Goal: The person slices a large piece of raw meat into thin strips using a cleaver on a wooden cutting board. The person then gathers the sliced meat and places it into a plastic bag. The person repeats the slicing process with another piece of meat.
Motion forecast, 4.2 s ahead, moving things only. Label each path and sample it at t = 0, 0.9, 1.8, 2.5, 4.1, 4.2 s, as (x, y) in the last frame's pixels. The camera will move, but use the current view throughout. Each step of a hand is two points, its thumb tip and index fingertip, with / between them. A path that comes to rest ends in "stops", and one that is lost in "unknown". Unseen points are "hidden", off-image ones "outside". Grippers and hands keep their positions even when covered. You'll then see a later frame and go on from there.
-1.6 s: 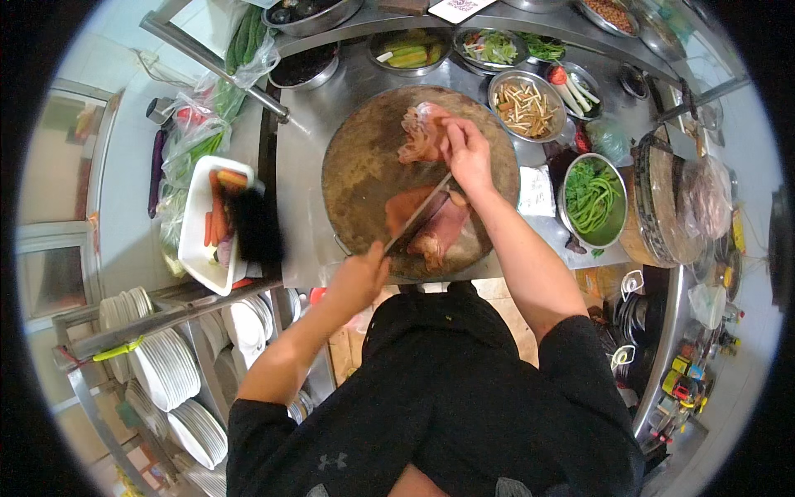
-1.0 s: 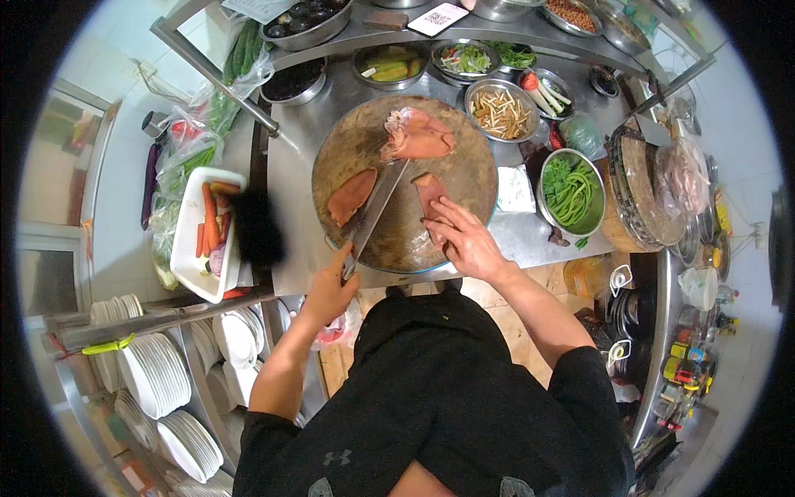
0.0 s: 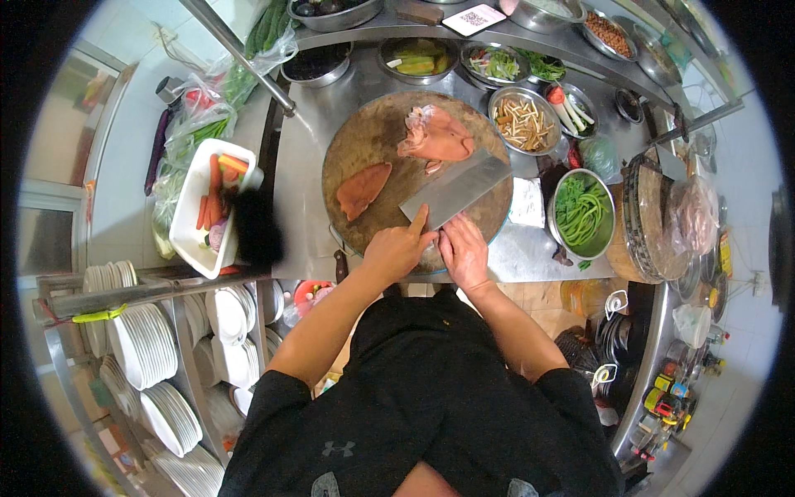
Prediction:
steel cleaver: (456, 190) (459, 191) (444, 211) (454, 205) (431, 232) (430, 234)
left hand: (431, 237)/(422, 206) (430, 241)/(424, 207) (409, 262)/(403, 227) (416, 257)/(411, 224) (398, 280)/(393, 249) (397, 283)/(393, 250)

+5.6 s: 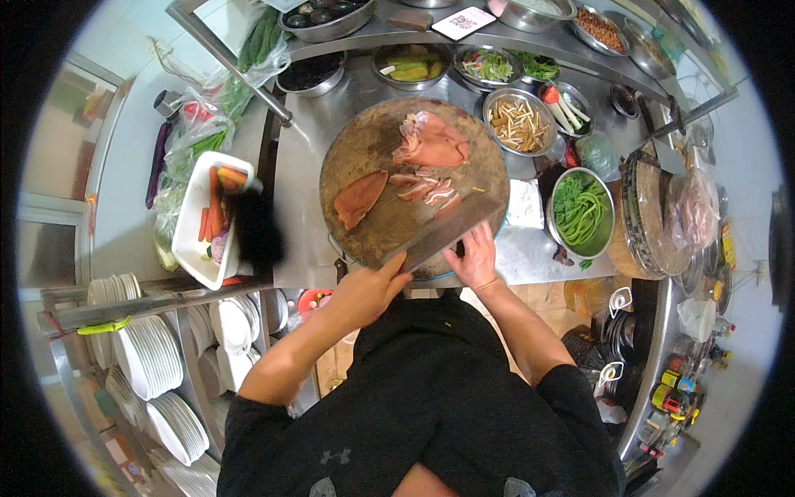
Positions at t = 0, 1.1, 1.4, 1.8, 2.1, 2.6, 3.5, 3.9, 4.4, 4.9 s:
steel cleaver: (442, 230) (433, 244) (464, 214) (431, 246) (460, 220) (431, 248) (431, 247) (458, 226) (452, 225) (460, 210)
left hand: (407, 279)/(398, 255) (398, 293)/(388, 268) (434, 263)/(427, 239) (394, 291)/(388, 267) (430, 267)/(422, 246) (393, 295)/(387, 273) (390, 293)/(382, 280) (430, 275)/(416, 259) (426, 277)/(414, 268) (431, 256)/(417, 255)
right hand: (448, 246)/(454, 226) (454, 242)/(457, 233) (454, 239)/(457, 231) (456, 238)/(458, 229) (455, 241)/(459, 231) (456, 240)/(461, 231) (457, 234)/(462, 227) (459, 237)/(463, 227) (460, 230)/(463, 223) (462, 221)/(465, 218)

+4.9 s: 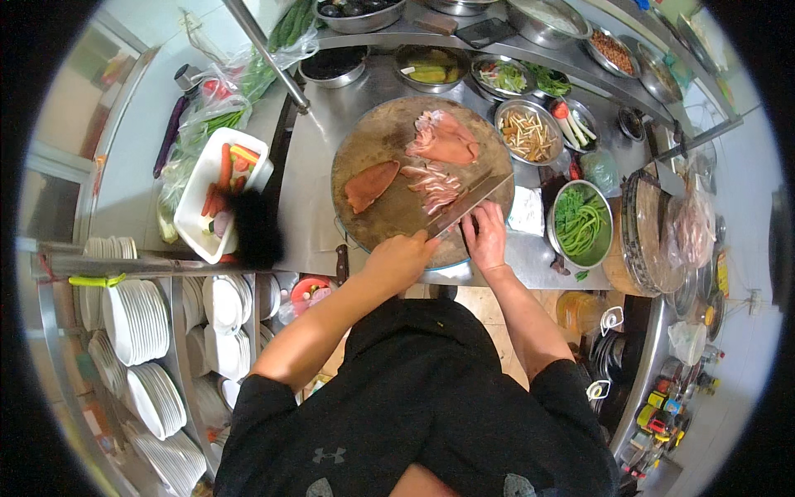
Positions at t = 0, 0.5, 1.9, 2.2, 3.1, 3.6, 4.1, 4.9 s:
steel cleaver: (467, 204) (464, 187) (454, 225) (482, 188) (479, 178) (470, 207) (448, 231) (465, 209)
left hand: (435, 245)/(421, 244) (435, 230)/(425, 226) (421, 267)/(405, 257) (445, 230)/(440, 222) (442, 229)/(437, 226) (430, 254)/(425, 249) (407, 271)/(401, 267) (426, 258)/(423, 254)

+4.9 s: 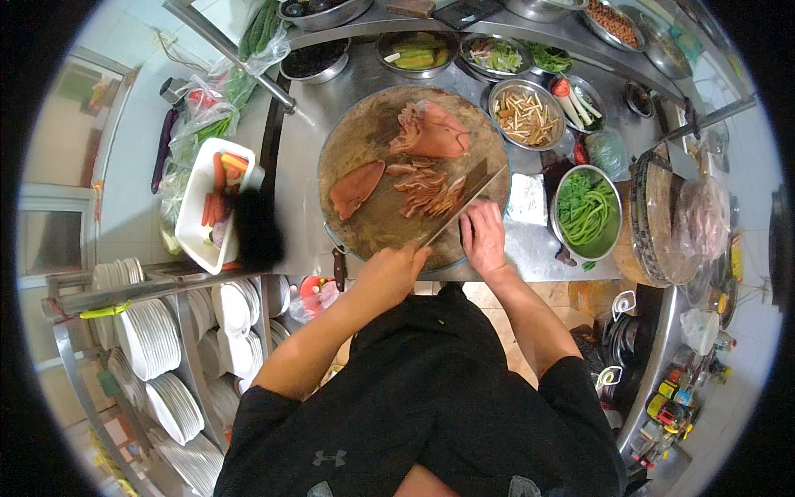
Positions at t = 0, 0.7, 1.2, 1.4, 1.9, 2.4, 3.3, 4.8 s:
steel cleaver: (460, 205) (474, 188) (469, 193) (474, 188) (470, 192) (447, 190) (415, 217) (437, 212)
flat oval piece of meat: (356, 188) (356, 188) (356, 188) (356, 188) (356, 188) (356, 188) (497, 129) (443, 178)
pile of sliced meat strips: (426, 188) (426, 188) (426, 188) (426, 188) (426, 188) (426, 188) (406, 187) (388, 177)
left hand: (420, 259)/(417, 253) (428, 247)/(428, 239) (431, 245)/(427, 243) (433, 243)/(430, 240) (435, 249)/(433, 242) (414, 242)/(418, 260) (373, 274)/(374, 286) (418, 263)/(404, 229)
right hand: (467, 215)/(465, 208) (469, 215)/(466, 211) (470, 217)/(467, 212) (473, 217)/(471, 213) (474, 219)/(472, 214) (472, 214)/(468, 209) (503, 144)/(512, 130) (445, 235)/(446, 225)

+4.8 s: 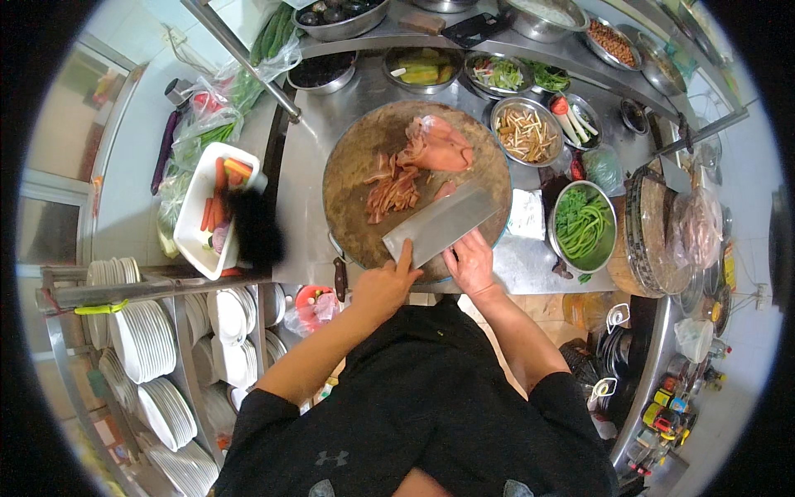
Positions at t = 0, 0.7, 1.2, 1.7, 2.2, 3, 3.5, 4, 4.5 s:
steel cleaver: (440, 225) (438, 233) (453, 221) (468, 215) (436, 243) (440, 246) (454, 234) (472, 227) (441, 234)
flat oval piece of meat: (447, 191) (447, 193) (450, 190) (452, 192) (449, 200) (450, 204) (452, 200) (452, 202) (449, 210)
left hand: (420, 274)/(407, 241) (413, 284)/(401, 250) (423, 270)/(414, 237) (441, 261)/(429, 229) (408, 290)/(397, 257) (408, 292)/(399, 261) (418, 279)/(411, 250) (440, 268)/(431, 242) (400, 277)/(394, 255)

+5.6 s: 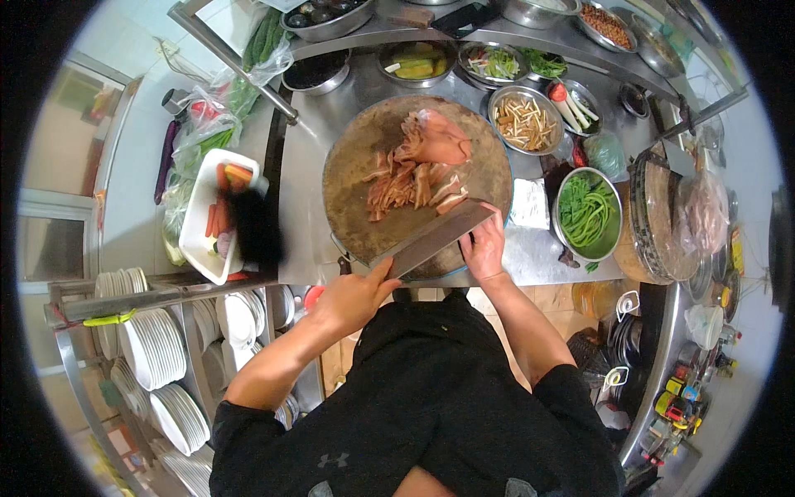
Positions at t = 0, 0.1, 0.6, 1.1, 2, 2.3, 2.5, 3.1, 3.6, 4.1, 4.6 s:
steel cleaver: (432, 240) (430, 240) (459, 198) (453, 222) (438, 234) (472, 209) (460, 187) (458, 216) (462, 204) (482, 191) (453, 213)
flat oval piece of meat: (452, 205) (451, 206) (461, 216) hidden hidden hidden (461, 213) (468, 227) stops
left hand: (395, 282)/(387, 261) (394, 282)/(386, 262) (424, 245)/(418, 228) (418, 268)/(411, 249) (394, 273)/(386, 262) (434, 248)/(425, 240) (434, 227)/(425, 221) (411, 260)/(396, 257) (415, 245)/(401, 243) (442, 234)/(429, 232) (406, 256)/(391, 254)

